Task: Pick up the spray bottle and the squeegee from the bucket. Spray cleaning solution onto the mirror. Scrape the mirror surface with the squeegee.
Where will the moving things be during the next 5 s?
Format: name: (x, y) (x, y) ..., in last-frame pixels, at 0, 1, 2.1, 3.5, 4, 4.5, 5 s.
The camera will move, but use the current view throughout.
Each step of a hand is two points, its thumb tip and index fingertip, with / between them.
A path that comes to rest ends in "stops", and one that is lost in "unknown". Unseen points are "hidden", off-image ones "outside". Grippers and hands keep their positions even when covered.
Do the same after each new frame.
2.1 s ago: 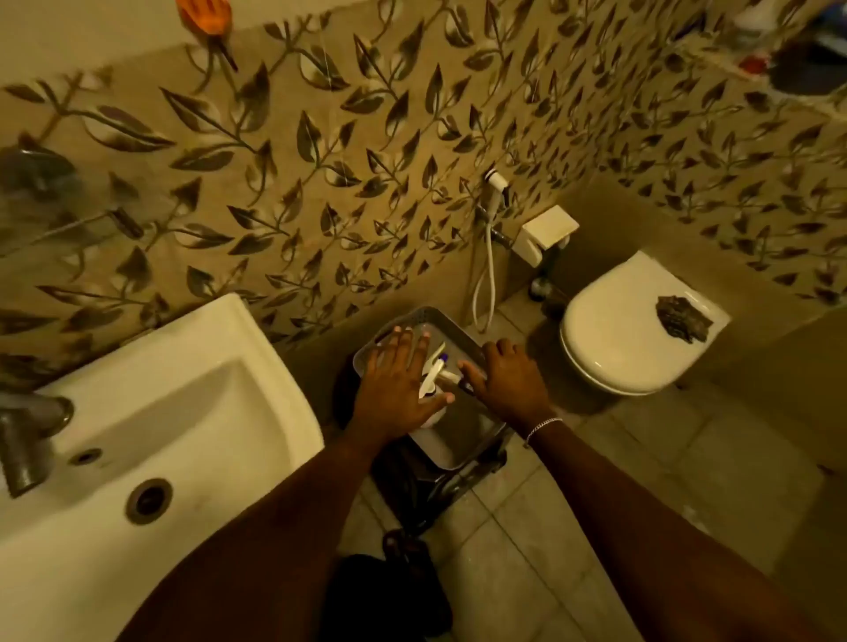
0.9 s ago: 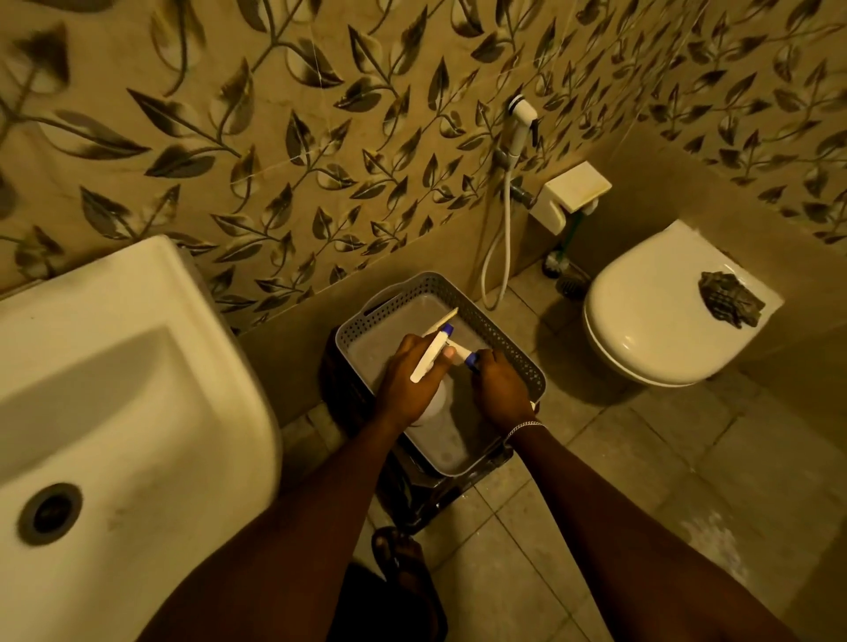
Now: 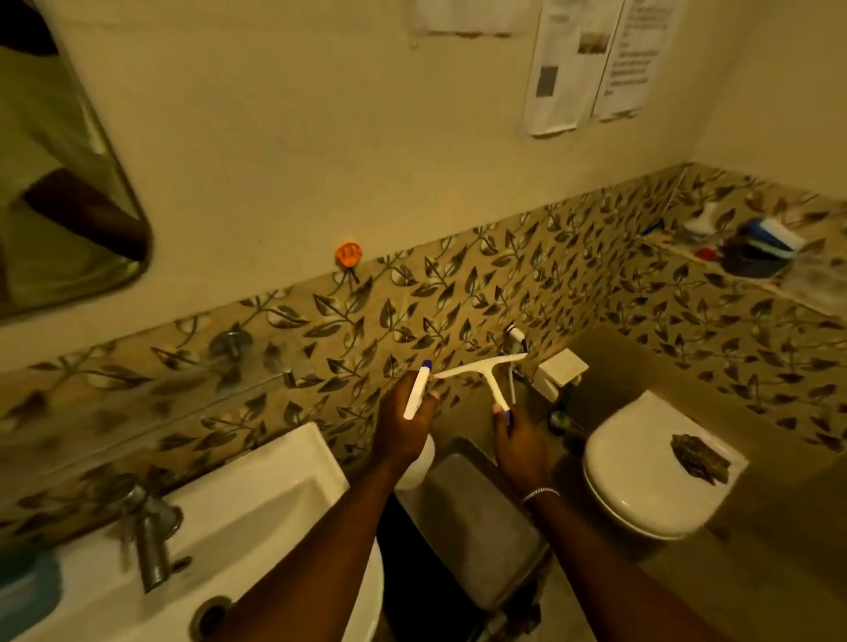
white spray bottle with blue nozzle: (417, 443) outside outside outside outside outside outside
white and blue squeegee: (494, 387) (83, 20) outside hidden outside outside outside
left hand: (433, 393)/(432, 377) outside outside outside outside outside outside
right hand: (496, 405)/(493, 419) (133, 106)/(160, 160) outside unknown

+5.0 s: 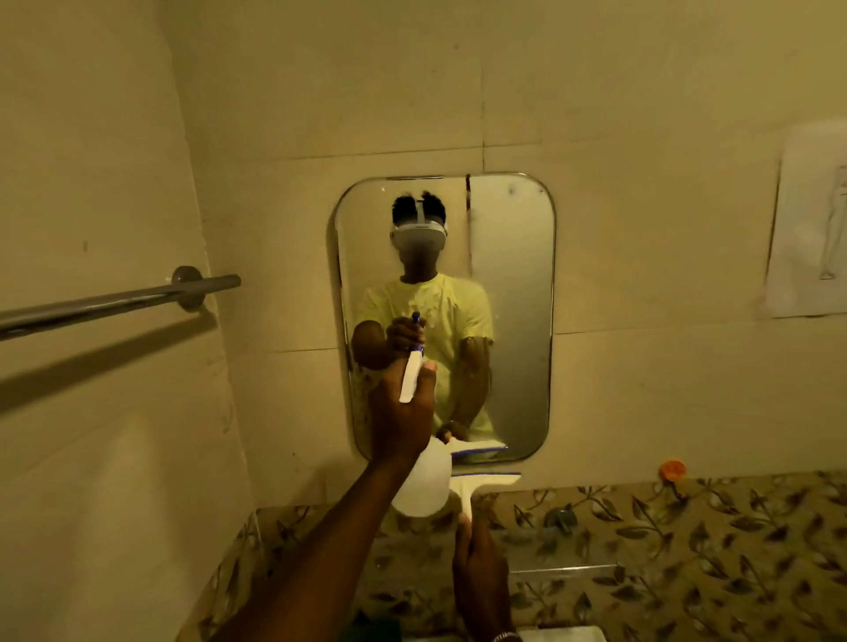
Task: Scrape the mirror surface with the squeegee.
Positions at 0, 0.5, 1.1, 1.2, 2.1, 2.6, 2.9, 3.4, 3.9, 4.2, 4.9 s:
white spray bottle with blue nozzle: (423, 458) (505, 423) (504, 590) (495, 589) (450, 552) (428, 557) (416, 558) (417, 573) (434, 562) (436, 554) (438, 541)
white and blue squeegee: (466, 499) (527, 519) (583, 492) (568, 432) (439, 195) (446, 345) (451, 427) (472, 484) (524, 218) (518, 191) (529, 362)
left hand: (426, 362)/(425, 360) (507, 320)/(501, 321) (487, 482)/(491, 495) (473, 481)/(479, 495) (437, 450)/(442, 465) (412, 465)/(416, 470) (404, 462)/(410, 468) (405, 471)/(407, 477) (420, 462)/(425, 474) (422, 458)/(426, 467) (428, 451)/(432, 461)
right hand: (465, 512)/(471, 499) (525, 536)/(525, 530) (586, 509)/(565, 514) (568, 456)/(551, 459) (437, 204)/(445, 203) (445, 363)/(451, 346) (448, 449)/(452, 435) (471, 497)/(467, 500) (527, 228)/(518, 244) (525, 194)/(519, 211) (529, 378)/(526, 382)

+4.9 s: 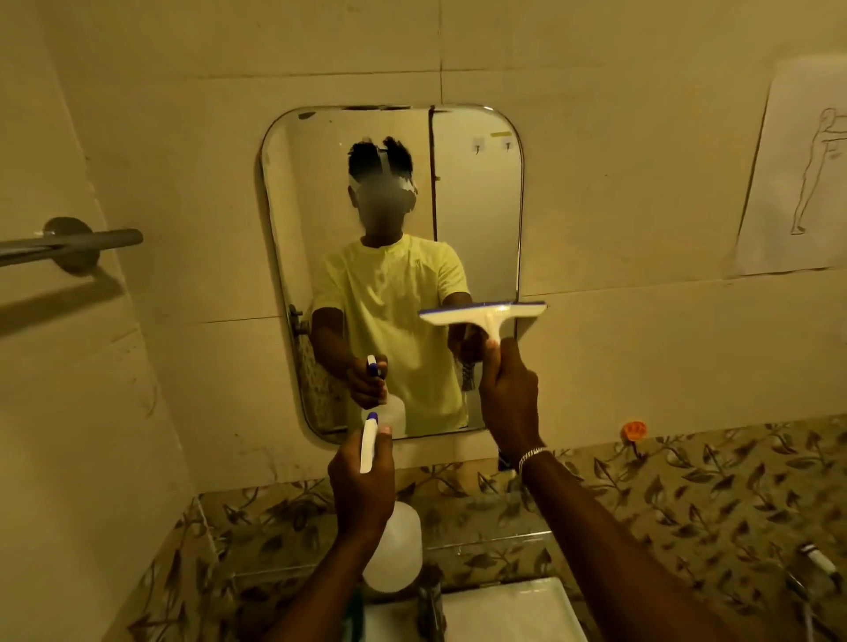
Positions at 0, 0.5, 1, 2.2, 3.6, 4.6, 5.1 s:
white spray bottle with blue nozzle: (393, 524) (391, 538) (383, 549) (345, 532) (312, 529) (289, 548) (325, 535)
white and blue squeegee: (492, 328) (483, 444) (475, 306) (403, 375) (317, 178) (363, 465) (418, 333)
left hand: (383, 428)/(386, 439) (381, 437)/(384, 445) (368, 446)/(372, 453) (330, 437)/(336, 443) (292, 439)/(298, 441) (276, 453)/(275, 455) (306, 446)/(309, 446)
right hand: (492, 345)/(489, 350) (483, 460)/(480, 461) (477, 323)/(471, 324) (401, 392)/(404, 381) (305, 196)/(324, 195) (357, 484)/(355, 486) (417, 349)/(412, 347)

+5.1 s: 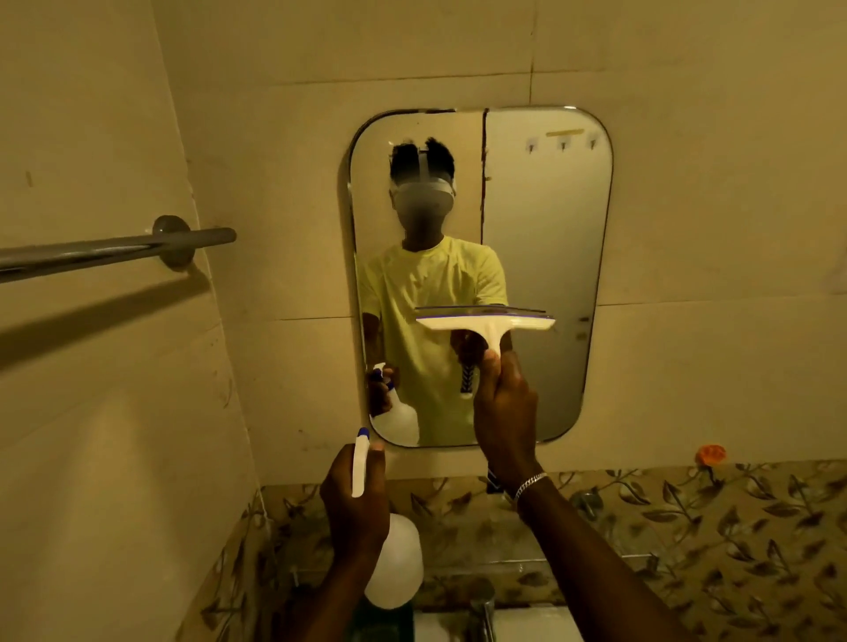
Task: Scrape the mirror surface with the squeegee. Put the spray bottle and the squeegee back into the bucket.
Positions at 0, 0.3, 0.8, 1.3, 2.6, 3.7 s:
white spray bottle with blue nozzle: (394, 539) (407, 537) (441, 548) (550, 570) outside outside
white and blue squeegee: (494, 339) (493, 418) (518, 499) (626, 516) outside outside
left hand: (376, 447)/(378, 448) (389, 447)/(392, 449) (431, 454)/(428, 458) (553, 473)/(554, 474) outside outside
right hand: (493, 356)/(485, 354) (492, 435)/(483, 432) (518, 514)/(510, 517) (633, 545)/(623, 555) outside outside

